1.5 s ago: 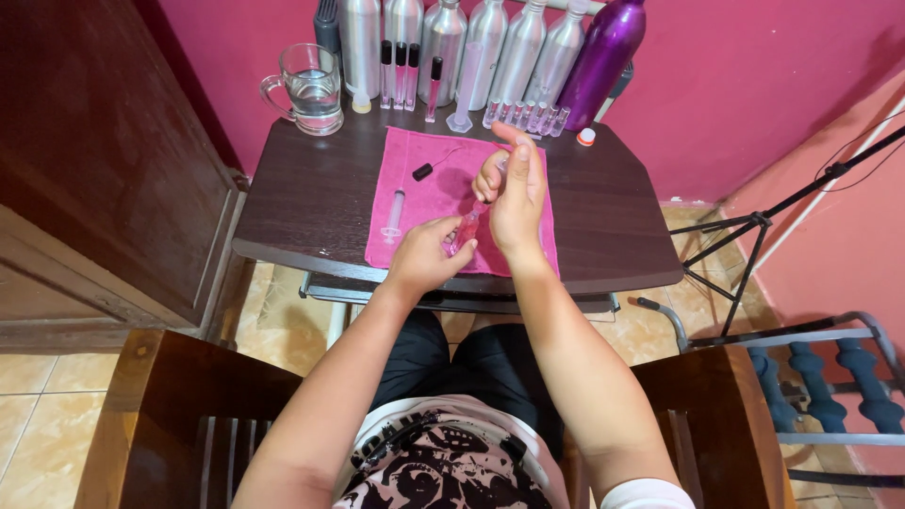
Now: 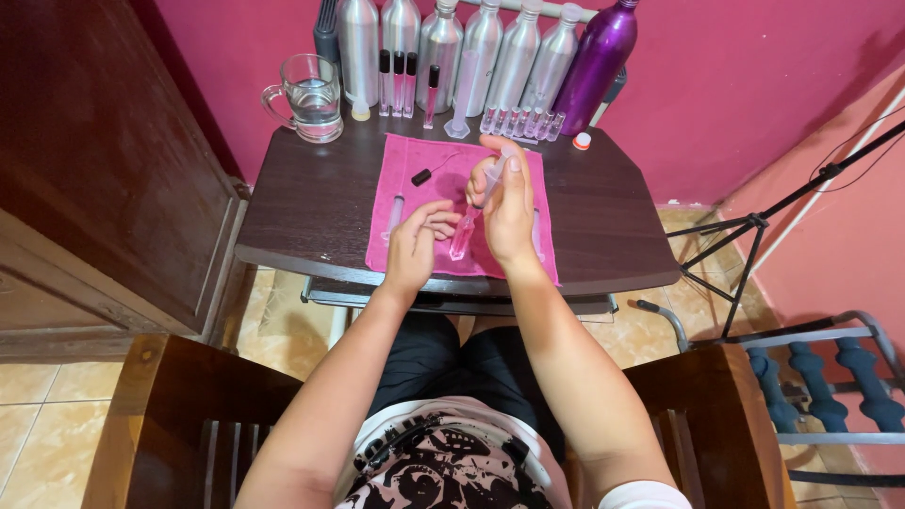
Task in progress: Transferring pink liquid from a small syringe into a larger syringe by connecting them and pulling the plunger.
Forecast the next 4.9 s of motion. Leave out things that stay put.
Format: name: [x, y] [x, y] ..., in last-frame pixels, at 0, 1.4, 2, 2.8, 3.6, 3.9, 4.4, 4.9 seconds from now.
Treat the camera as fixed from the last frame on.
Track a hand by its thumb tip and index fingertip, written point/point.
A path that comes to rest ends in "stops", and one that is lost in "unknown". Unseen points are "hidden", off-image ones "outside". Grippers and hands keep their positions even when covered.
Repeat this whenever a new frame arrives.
large clear plastic syringe with needle: [493, 175] [494, 179] [505, 177] [508, 179] [502, 188] [498, 194] [505, 185] [506, 182]
left hand: [425, 228]/[451, 205] [464, 247]/[466, 224] stops
right hand: [517, 158]/[487, 137] [524, 157]/[498, 131] [542, 157]/[515, 129] [549, 159]/[523, 129] [541, 146]/[515, 129] [541, 149]/[519, 123] [547, 151]/[534, 117] [550, 149]/[534, 115]

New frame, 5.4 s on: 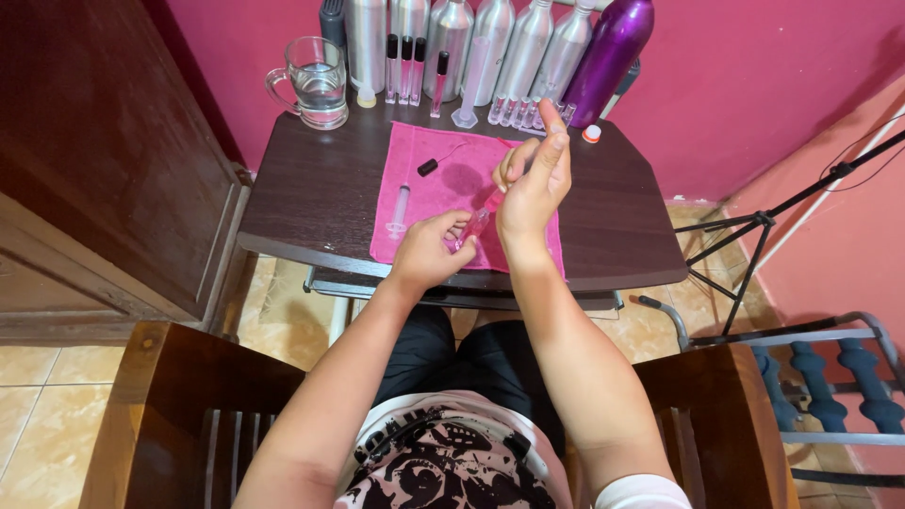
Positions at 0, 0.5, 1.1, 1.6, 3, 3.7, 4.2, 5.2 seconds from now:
right hand: [566, 139]/[548, 102] [569, 141]/[548, 103] [570, 141]/[548, 104] [571, 142]/[549, 103] [577, 145]/[557, 104] [560, 130]/[531, 119] [570, 133]/[555, 96] [589, 136]/[524, 136]

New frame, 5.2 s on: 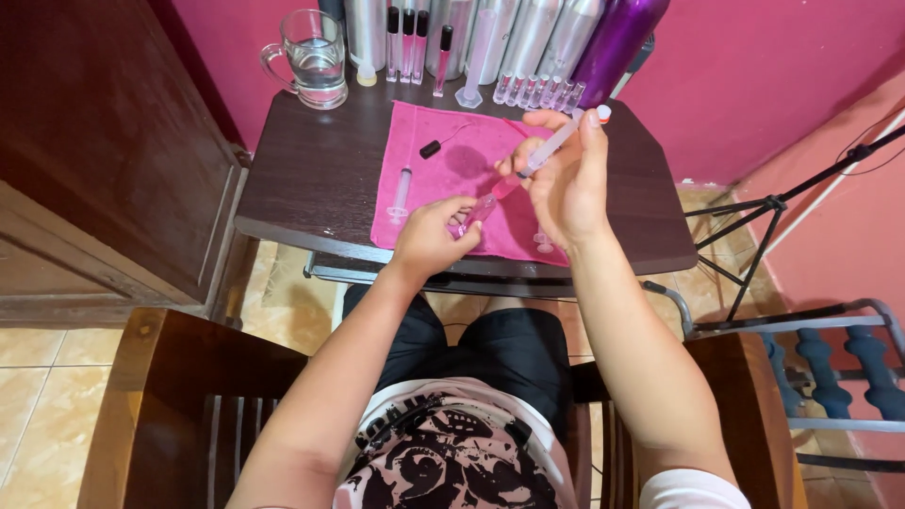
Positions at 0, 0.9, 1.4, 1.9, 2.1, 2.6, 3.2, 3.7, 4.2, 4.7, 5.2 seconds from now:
large clear plastic syringe with needle: [537, 158] [539, 165] [537, 163] [542, 170] [550, 167] [574, 163] [582, 162] [586, 163] stops
right hand: [600, 117]/[530, 117] [580, 113]/[522, 132] [603, 109]/[525, 128] [597, 122]/[522, 137] [615, 113]/[539, 124] [654, 108]/[587, 123] [656, 111]/[601, 118] [662, 112]/[608, 118] [663, 115]/[613, 118] [662, 117]/[618, 116] [664, 117]/[620, 115]

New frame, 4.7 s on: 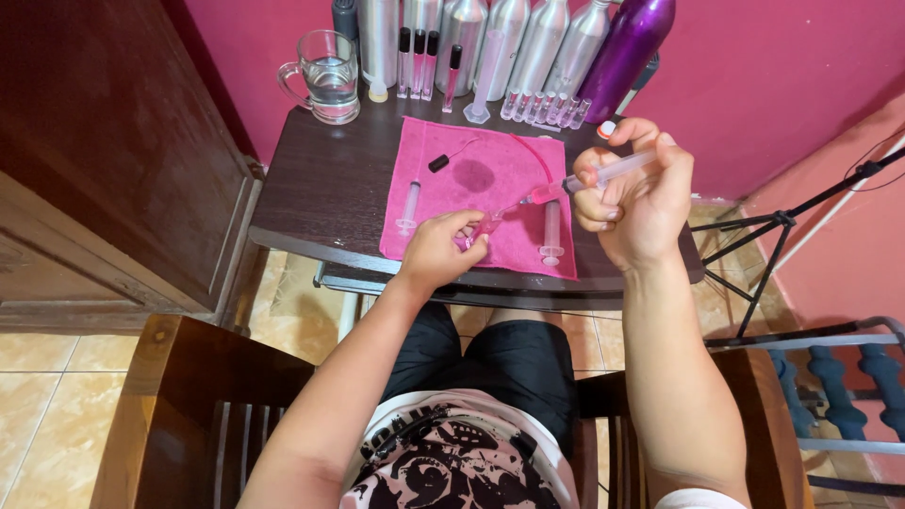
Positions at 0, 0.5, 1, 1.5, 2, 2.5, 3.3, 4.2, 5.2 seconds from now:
large clear plastic syringe with needle: [594, 177] [595, 177] [593, 178] [593, 177] [591, 179] [589, 179] [582, 182] stops
right hand: [664, 135]/[621, 133] [665, 135]/[623, 133] [663, 138]/[625, 135] [657, 142]/[626, 135] [653, 143]/[625, 136] [650, 143]/[626, 131] [635, 146]/[619, 127] [626, 149]/[616, 123] [623, 150]/[618, 120]

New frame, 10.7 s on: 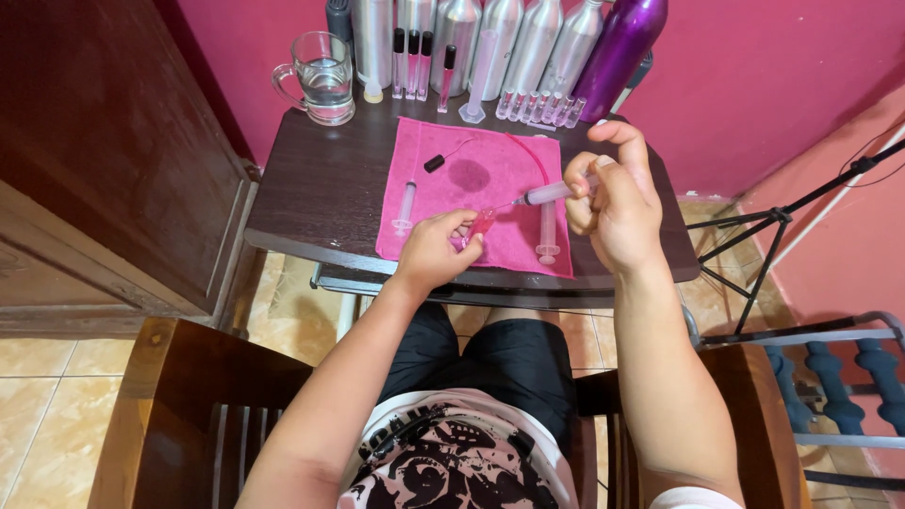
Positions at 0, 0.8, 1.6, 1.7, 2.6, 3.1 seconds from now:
large clear plastic syringe with needle: [557, 191] [541, 185] [526, 171] [526, 171] [519, 173] [515, 173]
right hand: [597, 161]/[599, 133] [561, 182]/[568, 132] [541, 142]/[537, 131] [545, 141]/[540, 131] [555, 142]/[525, 137] [551, 146]/[519, 137]

